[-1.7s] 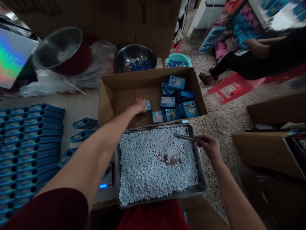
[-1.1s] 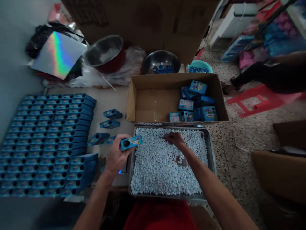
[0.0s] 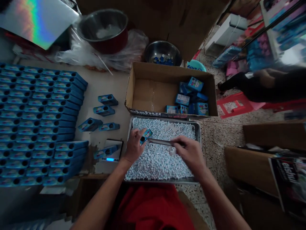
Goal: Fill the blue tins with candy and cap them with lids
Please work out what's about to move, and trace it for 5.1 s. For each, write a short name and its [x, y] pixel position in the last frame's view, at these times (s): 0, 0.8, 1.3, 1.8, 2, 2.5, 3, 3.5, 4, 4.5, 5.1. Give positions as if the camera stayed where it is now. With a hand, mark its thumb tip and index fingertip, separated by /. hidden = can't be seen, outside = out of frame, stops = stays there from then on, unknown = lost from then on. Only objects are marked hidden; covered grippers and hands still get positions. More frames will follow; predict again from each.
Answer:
narrow metal scoop: [162, 142] [156, 139] [164, 145] [162, 148] [176, 149] [151, 151] [156, 152] [163, 151] [165, 139] [155, 149] [192, 159]
blue candy tin: [145, 136] [143, 138] [142, 140] [143, 145] [141, 144] [130, 161] [137, 152] [140, 149] [134, 152] [135, 149] [111, 120]
right hand: [175, 144]/[171, 144] [164, 140]/[164, 141] [176, 146]/[175, 145] [174, 149]/[170, 149] [189, 152]/[187, 151] [158, 149]/[158, 149] [166, 150]/[166, 149] [177, 151]/[175, 150] [169, 141]/[170, 140] [165, 148]/[165, 147] [203, 161]/[202, 160]

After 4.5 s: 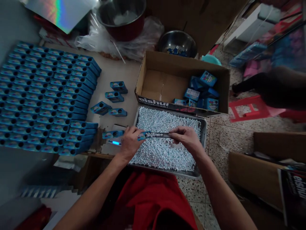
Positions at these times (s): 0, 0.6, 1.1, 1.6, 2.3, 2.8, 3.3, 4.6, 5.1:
narrow metal scoop: [159, 135] [194, 153] [159, 140] [176, 145] [165, 137] [156, 129] [181, 138] [179, 136] [160, 135]
blue candy tin: [140, 136] [120, 106] [119, 91] [124, 101] stops
blue candy tin: [191, 103] [191, 103] [191, 103] [194, 103] [143, 128] [142, 129] [144, 134] [144, 133] [135, 137]
left hand: [143, 138]/[144, 132] [122, 106]/[119, 99] [133, 87]/[133, 84] [194, 106]/[195, 100] [140, 133]/[143, 125] [141, 133]/[145, 128] [141, 138]/[144, 131] [142, 136]/[145, 130] [133, 140]/[136, 134]
right hand: [169, 134]/[169, 134] [205, 155]/[204, 155] [162, 138]/[162, 140] [179, 146]/[177, 147] [179, 138]/[178, 137] [165, 129]/[163, 129] [187, 139]/[187, 140] [189, 138]/[188, 137] [166, 136]/[166, 137]

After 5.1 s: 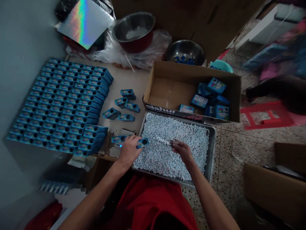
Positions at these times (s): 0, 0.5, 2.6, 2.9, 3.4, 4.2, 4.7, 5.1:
narrow metal scoop: [166, 142] [168, 142] [176, 145] [172, 144] [175, 144] [168, 148] [177, 151] [181, 155]
blue candy tin: [142, 142] [153, 139] [147, 142] [147, 140] [136, 130] [128, 95] stops
blue candy tin: [186, 109] [186, 109] [186, 109] [186, 109] [186, 109] [186, 109] [191, 93] [160, 130]
left hand: [140, 146]/[142, 140] [150, 144]/[153, 140] [146, 145]/[148, 139] [144, 143]/[148, 138] [135, 132]/[134, 125] [168, 89]/[170, 84] [194, 98]/[188, 96] [164, 129]/[158, 124]
right hand: [172, 144]/[172, 144] [178, 142]/[178, 142] [183, 147]/[185, 148] [183, 145]/[183, 144] [188, 150]/[185, 147] [173, 149]/[172, 151] [189, 156]/[187, 157] [201, 161]/[198, 160]

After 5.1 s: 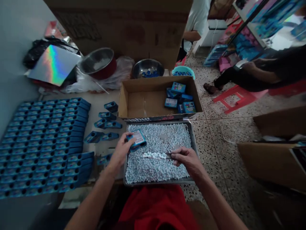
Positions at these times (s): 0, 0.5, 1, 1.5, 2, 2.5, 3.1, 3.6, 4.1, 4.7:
narrow metal scoop: [157, 155] [148, 149] [177, 151] [149, 148] [143, 148] [162, 159] [144, 155] [143, 155] [151, 143] [145, 149]
blue candy tin: [137, 139] [136, 150] [136, 150] [131, 153] [137, 152] [130, 168] [134, 161] [140, 157] [134, 162] [138, 157]
left hand: [137, 137]/[134, 134] [138, 150]/[136, 144] [131, 156]/[133, 147] [126, 156]/[127, 150] [132, 156]/[133, 148] [124, 169]/[124, 163] [127, 165]/[129, 160] [133, 162]/[133, 155] [128, 165]/[127, 159] [130, 161]/[131, 155]
right hand: [172, 155]/[172, 154] [154, 149]/[151, 149] [182, 150]/[185, 151] [156, 147]/[158, 147] [149, 147]/[146, 147] [166, 158]/[169, 158] [152, 152]/[155, 151] [152, 153]/[150, 153] [154, 142]/[156, 142] [152, 147]/[153, 146]

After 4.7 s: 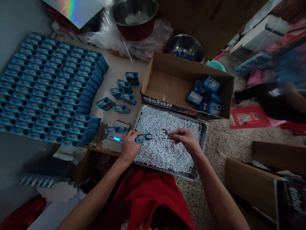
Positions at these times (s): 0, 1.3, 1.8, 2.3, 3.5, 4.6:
narrow metal scoop: [162, 135] [191, 161] [162, 142] [180, 143] [185, 142] [162, 137]
blue candy tin: [142, 138] hidden [112, 78] stops
blue candy tin: [194, 98] [194, 98] [195, 97] [183, 84] [142, 134] [146, 136]
right hand: [171, 136]/[171, 135] [201, 165]/[198, 167] [165, 141]/[164, 143] [192, 148]/[189, 149] [192, 143]/[193, 144] [173, 138]/[169, 137]

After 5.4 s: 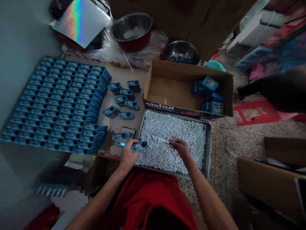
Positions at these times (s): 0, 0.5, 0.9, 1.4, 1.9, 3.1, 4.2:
narrow metal scoop: [162, 140] [164, 142] [183, 136] [167, 133] [167, 137] hidden [164, 156]
blue candy tin: [140, 146] [149, 143] [146, 143] [142, 140] [152, 139] [96, 156] [104, 154]
left hand: [138, 150]/[139, 144] [146, 147]/[150, 141] [146, 147]/[146, 140] [143, 144]/[142, 138] [153, 143]/[153, 137] [99, 159]/[95, 154] [106, 157]/[96, 150]
right hand: [171, 142]/[172, 142] [175, 142]/[173, 141] [192, 137]/[191, 138] [174, 133]/[175, 134] [177, 137]/[172, 138] [164, 143]/[163, 141] [148, 146]/[147, 142]

